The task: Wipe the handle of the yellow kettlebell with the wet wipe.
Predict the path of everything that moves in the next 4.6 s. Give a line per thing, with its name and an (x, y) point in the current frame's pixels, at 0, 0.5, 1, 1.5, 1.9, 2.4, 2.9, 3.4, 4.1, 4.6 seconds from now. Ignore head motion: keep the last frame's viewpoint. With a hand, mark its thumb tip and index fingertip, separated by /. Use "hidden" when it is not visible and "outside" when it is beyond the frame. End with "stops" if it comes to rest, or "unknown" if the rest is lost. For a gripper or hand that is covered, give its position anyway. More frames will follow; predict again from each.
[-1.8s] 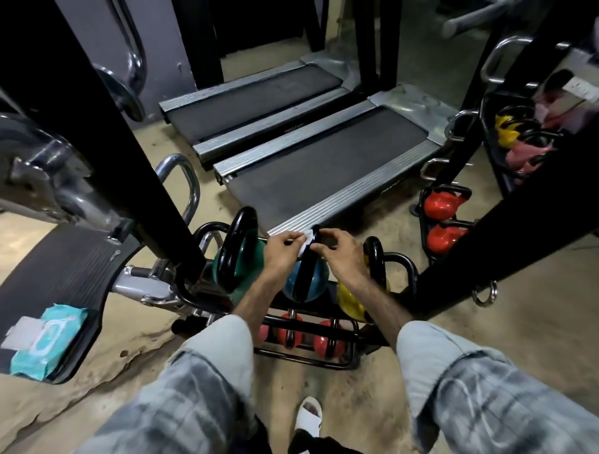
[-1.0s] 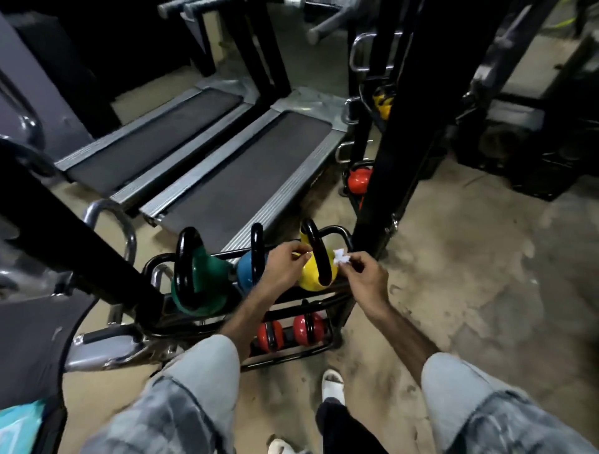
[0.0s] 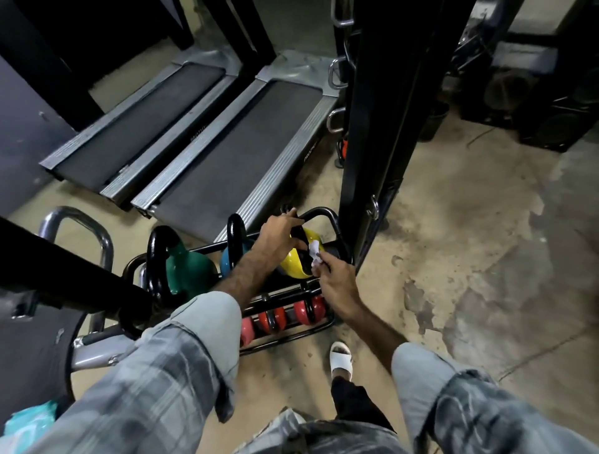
white wet wipe: (315, 253) (314, 260) (310, 265) (295, 274) (297, 277) (297, 256) (296, 235) (296, 214) (289, 236) (280, 224)
left hand: (304, 250)/(303, 220) (304, 249)/(302, 221) (295, 240)/(301, 221) (292, 239)/(299, 221) (289, 227)/(299, 220) (280, 226)/(297, 218) (283, 229)/(294, 217) (303, 245)/(291, 228) (306, 248)/(296, 246) (306, 251)/(293, 249)
right hand: (320, 263)/(310, 255) (310, 264)/(311, 250) (308, 268)/(314, 254) (293, 278)/(295, 263) (308, 276)/(300, 272) (309, 276)/(308, 272) (299, 237)/(300, 235) (300, 217)/(295, 213) (293, 241)/(300, 236) (285, 226)/(286, 233)

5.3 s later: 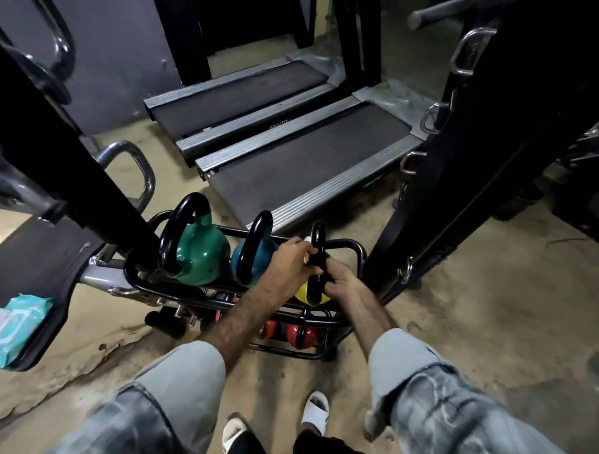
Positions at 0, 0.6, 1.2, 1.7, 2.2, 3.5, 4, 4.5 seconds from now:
white wet wipe: (308, 242) (331, 252) (329, 229) (330, 230) (311, 221) stops
left hand: (321, 272)/(315, 251) (321, 271)/(315, 251) (321, 264)/(318, 248) (320, 260)/(321, 235) (310, 250)/(316, 234) (307, 219)/(306, 221) (309, 223)/(311, 226) (314, 222)/(314, 224)
right hand: (310, 260)/(309, 255) (320, 260)/(318, 248) (327, 229)/(325, 224) (323, 230)/(320, 231) (321, 219)/(310, 218) (314, 235)/(322, 221) (313, 245)/(321, 223) (314, 247)/(320, 227)

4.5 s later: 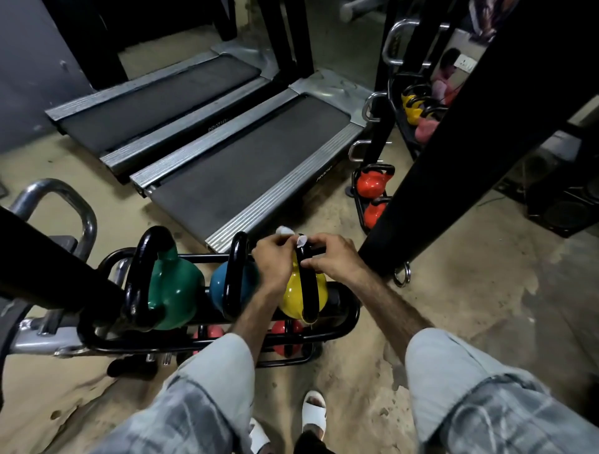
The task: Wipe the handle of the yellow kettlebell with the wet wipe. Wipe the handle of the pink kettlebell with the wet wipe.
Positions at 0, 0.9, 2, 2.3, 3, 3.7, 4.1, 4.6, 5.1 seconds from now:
white wet wipe: (290, 235) (312, 234) (211, 408) (215, 382) (202, 349) (206, 355) (202, 365) (196, 370) (199, 365)
left hand: (296, 237)/(297, 240) (302, 230)/(301, 233) (196, 411)/(214, 408) (180, 398)/(184, 397) (193, 350)/(200, 337) (197, 347)/(202, 337) (194, 345)/(200, 336) (185, 346)/(201, 335) (186, 344)/(199, 336)
right hand: (303, 265)/(304, 242) (300, 263)/(305, 244) (213, 419)/(213, 400) (216, 386)/(220, 375) (208, 355)/(204, 345) (208, 358)/(209, 353) (208, 367)/(203, 363) (198, 369)/(198, 363) (202, 364)/(200, 361)

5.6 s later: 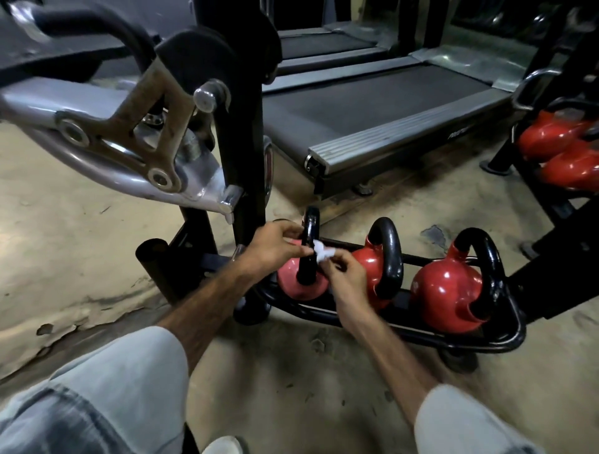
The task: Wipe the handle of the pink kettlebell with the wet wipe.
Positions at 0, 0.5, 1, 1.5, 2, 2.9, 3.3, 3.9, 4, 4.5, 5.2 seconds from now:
white wet wipe: (322, 251) (313, 250) (301, 245) (293, 236) (290, 249) (329, 248) (328, 241) (330, 219) (329, 224) (323, 206) (308, 200)
left hand: (311, 253)/(306, 234) (313, 264)/(306, 252) (314, 264)/(302, 254) (314, 261)/(284, 244) (315, 260)/(285, 244) (313, 264)/(306, 242) (315, 265)/(313, 232) (311, 241)/(308, 231) (312, 242)/(312, 226) (311, 235)/(317, 218) (313, 235)/(307, 215)
right hand: (316, 256)/(319, 252) (316, 252)/(315, 247) (308, 242)/(302, 241) (302, 222)/(296, 227) (292, 238)/(301, 237) (320, 259)/(316, 260) (320, 255)/(310, 251) (316, 235)/(314, 223) (314, 242)/(311, 232) (320, 210)/(318, 213) (312, 201)/(307, 202)

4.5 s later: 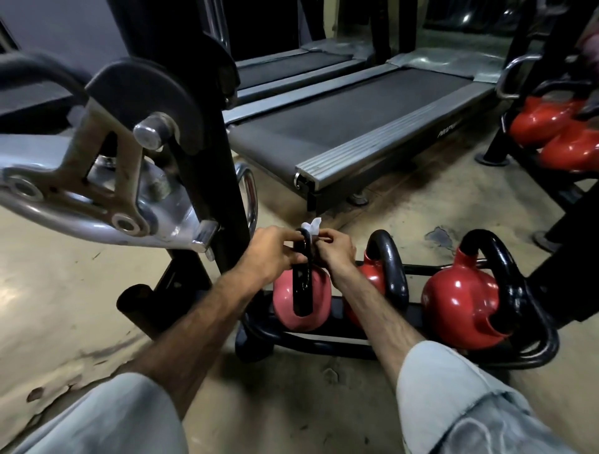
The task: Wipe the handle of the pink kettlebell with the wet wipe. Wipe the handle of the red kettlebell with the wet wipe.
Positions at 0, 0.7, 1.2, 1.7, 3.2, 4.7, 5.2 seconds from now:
white wet wipe: (312, 227) (295, 222) (287, 240) (298, 234) (289, 241) (454, 285) (407, 311)
left hand: (300, 261)/(305, 241) (303, 260)/(294, 240) (303, 258)/(285, 236) (298, 236)/(297, 224) (296, 237)/(295, 238) (394, 263)/(403, 261) (395, 264)/(400, 253)
right hand: (308, 231)/(307, 234) (299, 223)/(294, 224) (300, 240)/(294, 237) (295, 240)/(297, 225) (294, 259)/(302, 232) (458, 269)/(458, 279) (412, 307)/(411, 301)

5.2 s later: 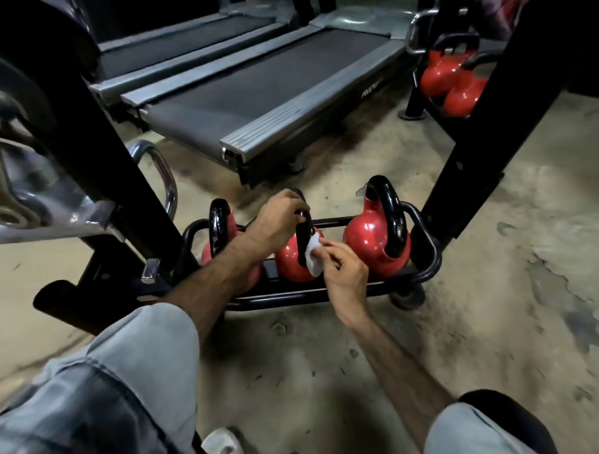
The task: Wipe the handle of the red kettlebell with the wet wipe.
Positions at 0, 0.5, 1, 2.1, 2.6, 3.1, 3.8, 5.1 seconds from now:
white wet wipe: (314, 255) (313, 269) (308, 257) (299, 233) (302, 231) (296, 204) (295, 209) (286, 201)
left hand: (301, 217)/(306, 207) (306, 223)/(307, 201) (297, 215)/(306, 203) (289, 209)/(300, 201) (294, 218)/(297, 199) (305, 224)/(299, 211) (306, 225)/(284, 206) (287, 199)/(293, 205)
right hand: (317, 250)/(317, 246) (314, 262)/(320, 252) (302, 257)/(307, 253) (298, 228)/(302, 224) (308, 221)/(311, 224) (299, 196)/(301, 200) (297, 202)/(296, 201) (288, 216)/(299, 200)

